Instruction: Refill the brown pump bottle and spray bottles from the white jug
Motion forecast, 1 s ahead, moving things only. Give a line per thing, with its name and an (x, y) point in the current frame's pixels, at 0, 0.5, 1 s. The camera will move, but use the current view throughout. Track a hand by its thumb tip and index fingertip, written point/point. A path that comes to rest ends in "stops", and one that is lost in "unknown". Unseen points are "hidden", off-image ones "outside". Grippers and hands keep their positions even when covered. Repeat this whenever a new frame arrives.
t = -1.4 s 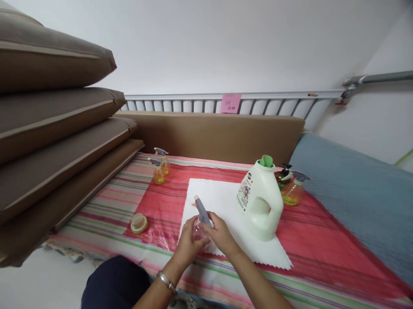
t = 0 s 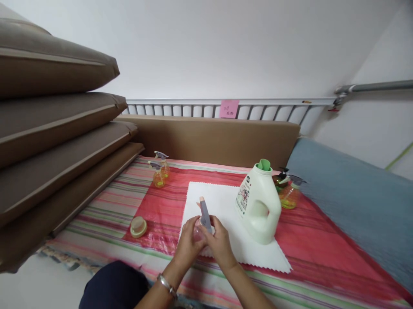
left hand: (206, 238)/(199, 216) (201, 236)/(192, 212) (172, 216)/(175, 228)
right hand: (201, 223)/(202, 219) (215, 227)/(215, 218) (285, 226)/(265, 218)

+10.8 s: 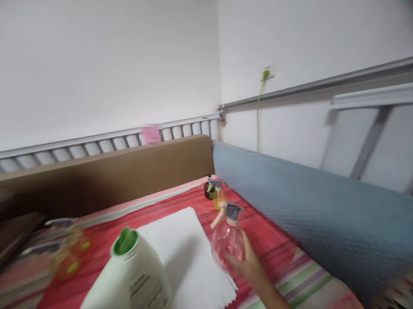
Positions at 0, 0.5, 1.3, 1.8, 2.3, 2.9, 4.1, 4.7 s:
pink translucent spray bottle: (228, 245) (212, 296) hidden outside (168, 256) (154, 219) (149, 215) (143, 214)
gray and pink trigger spray head: (230, 213) (210, 243) outside hidden outside outside stops

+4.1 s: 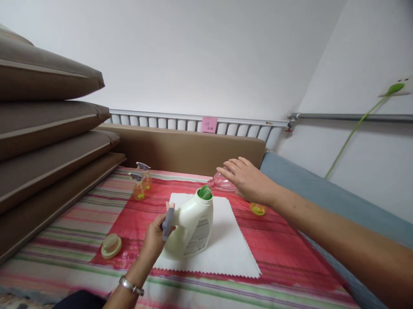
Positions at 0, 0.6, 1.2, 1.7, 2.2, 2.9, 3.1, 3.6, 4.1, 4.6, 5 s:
pink translucent spray bottle: (225, 181) (222, 178) (218, 175) (215, 171) (206, 227) (182, 264) (175, 267) (175, 276) (173, 283) (149, 303) (124, 285)
gray and pink trigger spray head: (168, 221) (168, 221) (168, 221) (168, 222) (109, 200) (123, 202) (149, 215) (137, 205) (146, 218) (134, 235) (70, 242)
left hand: (175, 227)/(173, 214) (174, 227)/(173, 215) (174, 227)/(173, 215) (174, 228)/(173, 215) (130, 201)/(128, 192) (148, 212)/(148, 198) (163, 225)/(168, 215) (146, 213)/(157, 209) (158, 228)/(170, 226) (151, 244)/(148, 262) (101, 238)/(103, 248)
right hand: (236, 183)/(219, 170) (234, 177)/(215, 170) (228, 175)/(208, 172) (218, 177)/(203, 173) (204, 242)/(200, 208) (186, 287)/(183, 237) (179, 295)/(178, 236) (173, 296)/(175, 241) (172, 297)/(171, 238) unknown

